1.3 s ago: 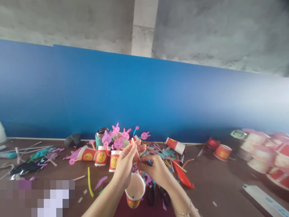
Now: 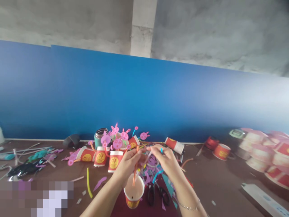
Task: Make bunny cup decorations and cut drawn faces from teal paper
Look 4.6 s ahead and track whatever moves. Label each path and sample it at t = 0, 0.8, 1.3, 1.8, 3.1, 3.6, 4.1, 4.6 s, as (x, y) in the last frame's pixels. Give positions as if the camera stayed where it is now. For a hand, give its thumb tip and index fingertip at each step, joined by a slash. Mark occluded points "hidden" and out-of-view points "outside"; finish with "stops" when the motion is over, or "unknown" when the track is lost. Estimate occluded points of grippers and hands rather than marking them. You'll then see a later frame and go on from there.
orange plastic straw: (135, 169) (143, 157) (138, 175) (139, 176) (133, 178) (136, 168) (137, 160) (121, 156)
blue plastic straw: (160, 154) (147, 158) (145, 178) (144, 177) (136, 178) (133, 178) (134, 169) (121, 160)
left hand: (144, 149)/(147, 152) (149, 155)/(151, 162) (148, 150)/(152, 152) (151, 155)/(150, 161) (148, 154)/(147, 170) (151, 160)/(147, 171) (146, 157)/(144, 168) (133, 149)/(129, 160)
right hand: (152, 147)/(147, 149) (148, 149)/(146, 141) (144, 150)/(141, 149) (145, 151)/(140, 148) (146, 151)/(140, 148) (145, 152)/(144, 156) (148, 146)/(142, 149) (150, 161)/(147, 161)

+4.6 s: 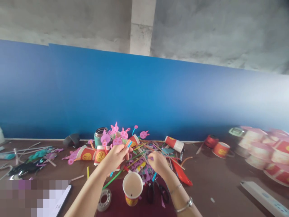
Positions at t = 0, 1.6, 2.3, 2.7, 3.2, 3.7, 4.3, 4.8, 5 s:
orange plastic straw: (120, 154) (132, 152) (132, 151) (131, 151) (134, 155) (132, 152) (134, 153) (131, 151) (131, 151)
blue plastic straw: (121, 159) (135, 152) (134, 152) (133, 152) (136, 157) (133, 155) (136, 154) (133, 152) (133, 152)
left hand: (132, 148)/(128, 159) (145, 153)/(144, 156) (146, 158)/(145, 159) (145, 158)/(144, 150) (147, 160)/(141, 164) (145, 159)/(145, 155) (146, 160)/(143, 163) (145, 158)/(144, 160) (143, 158)/(141, 160)
right hand: (149, 159)/(147, 159) (145, 155)/(139, 155) (146, 155)/(145, 163) (146, 156)/(143, 161) (144, 157)/(146, 163) (147, 158)/(145, 163) (147, 159)/(149, 167) (146, 157)/(140, 161) (143, 158)/(139, 160)

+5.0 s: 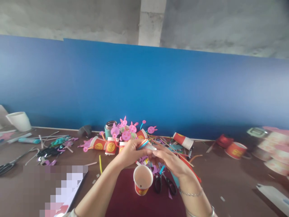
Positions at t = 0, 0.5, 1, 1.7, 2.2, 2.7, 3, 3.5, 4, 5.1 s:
left hand: (153, 151)/(151, 154) (153, 152)/(152, 154) (154, 152)/(152, 154) (152, 153)/(153, 156) (151, 152)/(150, 155) (150, 151)/(149, 155) (151, 150)/(150, 143) (150, 148)/(146, 151) (148, 145)/(144, 152) (149, 144)/(145, 150)
right hand: (153, 152)/(148, 154) (154, 152)/(153, 160) unknown

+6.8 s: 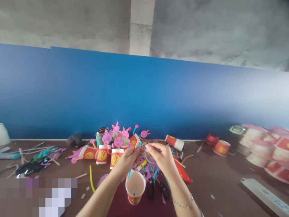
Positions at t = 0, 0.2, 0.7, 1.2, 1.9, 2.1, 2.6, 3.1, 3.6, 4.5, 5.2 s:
orange plastic straw: (134, 154) (134, 155) (139, 148) (139, 152) (138, 157) (138, 157) (140, 151) (141, 153) (138, 146) (133, 156) (136, 148)
blue plastic straw: (133, 161) (133, 161) (142, 148) hidden hidden hidden hidden hidden (141, 148) (128, 162) (137, 150)
left hand: (143, 147)/(143, 154) (143, 148)/(140, 156) (144, 151)/(143, 156) (143, 153)/(145, 154) (145, 158)/(140, 163) (143, 159)/(141, 162) (142, 152)/(142, 157) (142, 154)/(143, 155) (140, 147)/(141, 149) (141, 149)/(139, 149) (137, 151)/(139, 144)
right hand: (147, 146)/(144, 147) (146, 146)/(144, 149) (145, 149)/(141, 150) (143, 148)/(143, 152) (144, 152)/(144, 154) (144, 152)/(145, 155) (145, 151)/(143, 143) (145, 153)/(144, 152) (145, 147)/(142, 149) (143, 153)/(144, 157) (143, 150)/(145, 156)

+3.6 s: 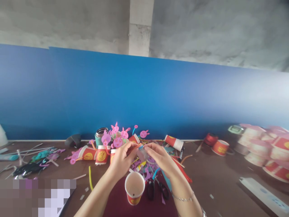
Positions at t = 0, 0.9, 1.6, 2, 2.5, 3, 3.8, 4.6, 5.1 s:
orange plastic straw: (137, 146) (132, 156) (136, 148) (138, 145) (136, 145) (133, 144) (128, 165) (128, 164) (131, 164)
blue plastic straw: (140, 148) (128, 162) (136, 150) (139, 145) (137, 145) (135, 144) (126, 164) (132, 155) (128, 165)
left hand: (139, 147)/(140, 149) (140, 149)/(138, 149) (136, 151)/(138, 144) (137, 149)/(141, 145) (136, 150)/(138, 153) (136, 146)/(135, 154) (137, 146)/(137, 149) (138, 147)/(137, 147) (139, 148)/(139, 145)
right hand: (144, 147)/(142, 150) (142, 153)/(143, 158) (142, 150)/(144, 156) (141, 151)/(143, 155) (139, 151)/(146, 156) (140, 153)/(143, 159) (142, 151)/(144, 156) stops

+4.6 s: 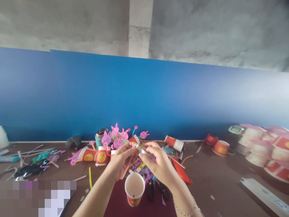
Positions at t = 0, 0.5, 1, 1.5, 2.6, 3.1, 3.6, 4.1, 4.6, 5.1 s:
orange plastic straw: (128, 165) (131, 165) (132, 164) (133, 164) (134, 165) (136, 170) (133, 172) (132, 167) stops
blue plastic straw: (131, 156) (128, 166) (130, 164) (129, 166) (129, 167) (132, 172) (133, 160) (136, 164) stops
left hand: (138, 147)/(137, 148) (139, 149)/(139, 146) (138, 147)/(138, 145) (142, 149)/(143, 149) (142, 152)/(143, 150) (141, 154)/(139, 150) (141, 157)/(147, 147) (141, 151)/(143, 151) (141, 153)/(142, 151) (136, 149)/(139, 149)
right hand: (141, 154)/(142, 157) (143, 153)/(143, 157) (142, 155)/(143, 160) (142, 156)/(144, 161) (145, 154)/(144, 158) (145, 153)/(142, 161) (141, 155)/(145, 162) (142, 158)/(144, 161) (141, 158)/(145, 162) (140, 160)/(144, 162)

